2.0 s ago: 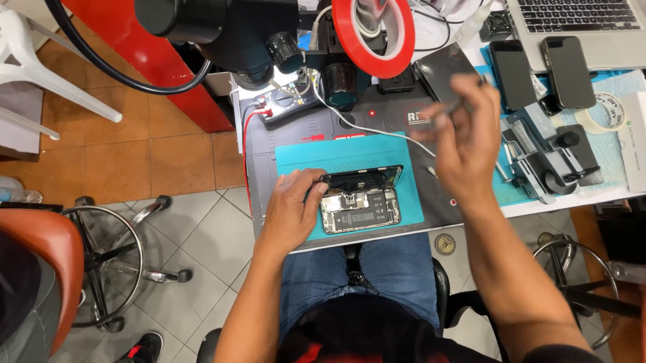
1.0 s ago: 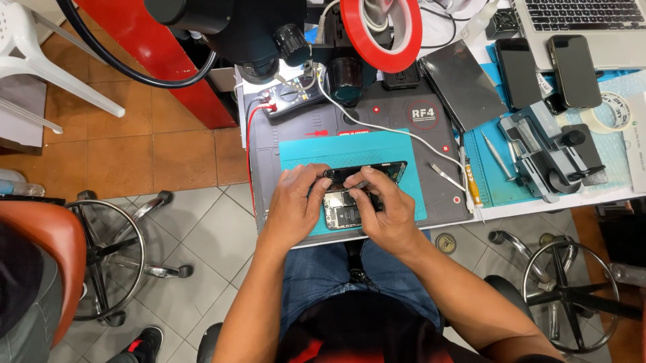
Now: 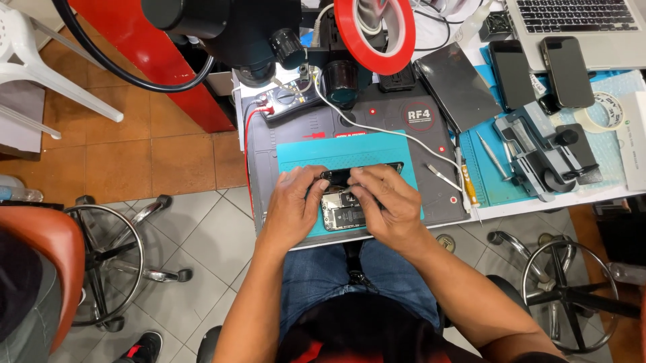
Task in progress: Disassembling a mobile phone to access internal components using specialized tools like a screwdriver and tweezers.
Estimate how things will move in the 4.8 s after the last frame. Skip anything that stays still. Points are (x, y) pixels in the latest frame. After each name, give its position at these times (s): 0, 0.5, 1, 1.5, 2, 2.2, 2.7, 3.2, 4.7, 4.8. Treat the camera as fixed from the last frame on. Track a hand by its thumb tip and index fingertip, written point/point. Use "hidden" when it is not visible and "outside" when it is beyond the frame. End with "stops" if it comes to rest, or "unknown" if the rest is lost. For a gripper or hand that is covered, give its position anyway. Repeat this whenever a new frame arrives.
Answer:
silver precision screwdriver: (351, 188) (373, 187) (421, 85) (415, 85) (436, 146) (373, 192) (362, 195) (357, 201) (441, 83) (425, 82)
right hand: (355, 186)/(350, 173) (380, 188)/(379, 176) (411, 101)/(418, 61) (393, 110)/(405, 57) (426, 155)/(453, 123) (362, 203)/(383, 178) (354, 202)/(365, 178) (344, 205)/(344, 189) (436, 89)/(439, 66) (415, 94)/(423, 60)

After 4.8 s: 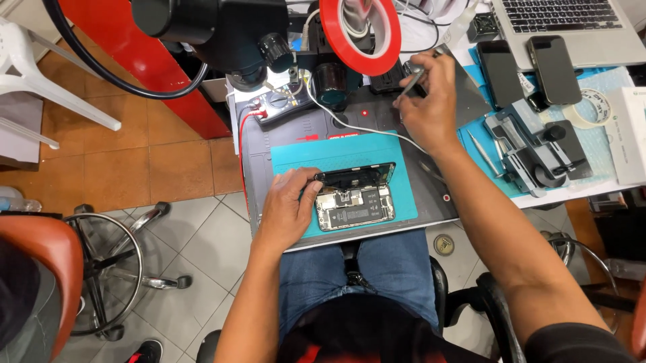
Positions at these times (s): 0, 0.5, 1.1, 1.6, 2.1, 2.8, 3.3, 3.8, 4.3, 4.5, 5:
opened smartphone: (355, 200) (355, 201) (355, 202) (342, 203) (341, 203) (349, 203) (355, 201) stops
silver precision screwdriver: (412, 84) (418, 85) (414, 184) (420, 196) stops
right hand: (404, 96)/(411, 63) (402, 100)/(415, 63) (416, 194)/(415, 193) (357, 211)/(360, 212) (356, 210)/(362, 214) (369, 196)/(382, 204) (399, 101)/(410, 109) (393, 110)/(400, 119) (407, 109)/(408, 111) (415, 165)/(415, 168) (379, 206)/(378, 203)

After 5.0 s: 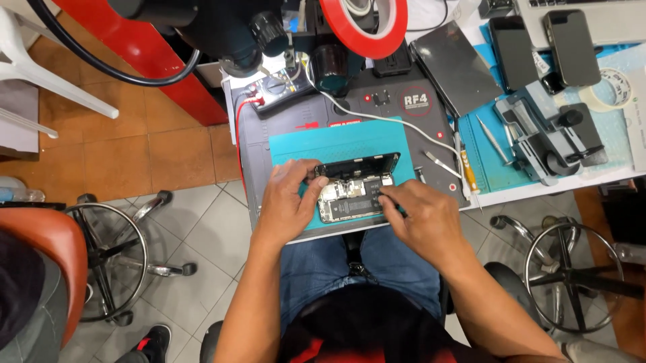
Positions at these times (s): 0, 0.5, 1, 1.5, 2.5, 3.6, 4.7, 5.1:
left hand: (323, 178)/(322, 171) (324, 180)/(323, 173) (327, 183)/(323, 173) (327, 184)/(322, 174) (327, 183)/(322, 174) (321, 177)/(325, 173) (330, 185)/(325, 182) (336, 195)/(324, 194)
right hand: (382, 197)/(381, 194) (369, 195)/(373, 204) (364, 195)/(376, 201) (405, 159)/(409, 166) (411, 94)/(417, 98) (373, 210)/(373, 213) (373, 210)/(377, 197) (385, 195)/(387, 188)

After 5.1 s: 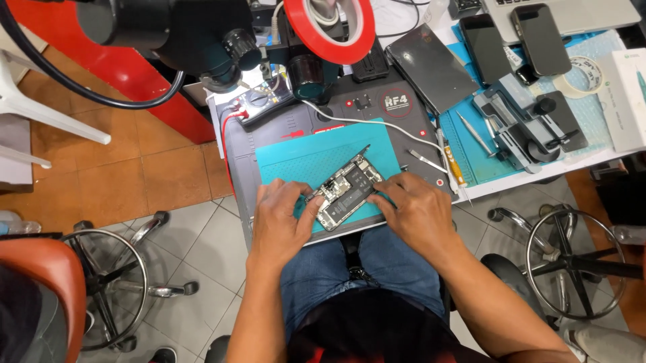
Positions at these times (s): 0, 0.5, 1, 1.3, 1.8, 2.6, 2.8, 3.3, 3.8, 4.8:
right hand: (373, 194)/(374, 187) (351, 176)/(361, 181) (351, 180)/(361, 184) (352, 180)/(362, 184) (354, 179)/(364, 184) (357, 177)/(362, 181) (358, 175)/(360, 179) (356, 178)/(358, 185) (351, 179)/(358, 183) (357, 180)/(363, 184)

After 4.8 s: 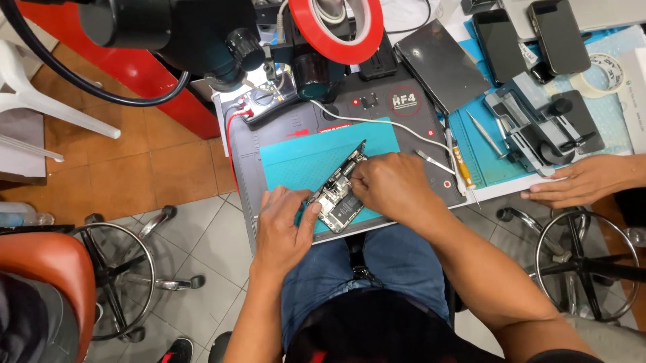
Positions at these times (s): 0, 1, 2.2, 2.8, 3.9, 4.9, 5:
opened smartphone: (340, 198) (352, 191) stops
silver precision screwdriver: hidden (423, 192) (423, 192) (423, 192) (430, 163) (440, 174) (440, 174)
flat glossy black case: (442, 67) (442, 67) (442, 67) (442, 67) (442, 67) outside (395, 12)
right hand: (361, 182)/(368, 186) (471, 163)/(472, 154) (508, 166)/(517, 161) (478, 163)/(494, 154) (437, 170)/(446, 162) (413, 41)/outside (385, 43)/outside

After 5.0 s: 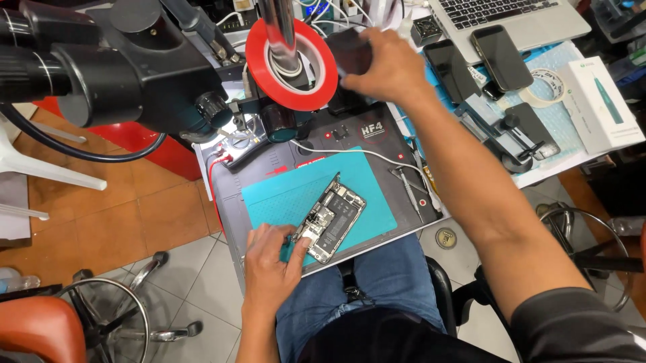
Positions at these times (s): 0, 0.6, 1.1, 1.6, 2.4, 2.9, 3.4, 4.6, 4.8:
flat glossy black case: (349, 54) (351, 85) stops
grey phone clamp fixture: (505, 134) (505, 134) (500, 134) (504, 130) (481, 133) stops
thin white strip: (426, 184) (426, 184) (426, 184) (426, 184) (426, 184) (426, 184) (426, 185) (518, 170) hidden
right hand: (344, 82)/(363, 37) (495, 161)/(565, 131) (491, 172)/(552, 136) (509, 165)/(563, 140) (456, 175)/(469, 173) (445, 170)/(445, 158) (427, 147)/(416, 150) (517, 173)/(514, 173) (535, 198)/(520, 205)

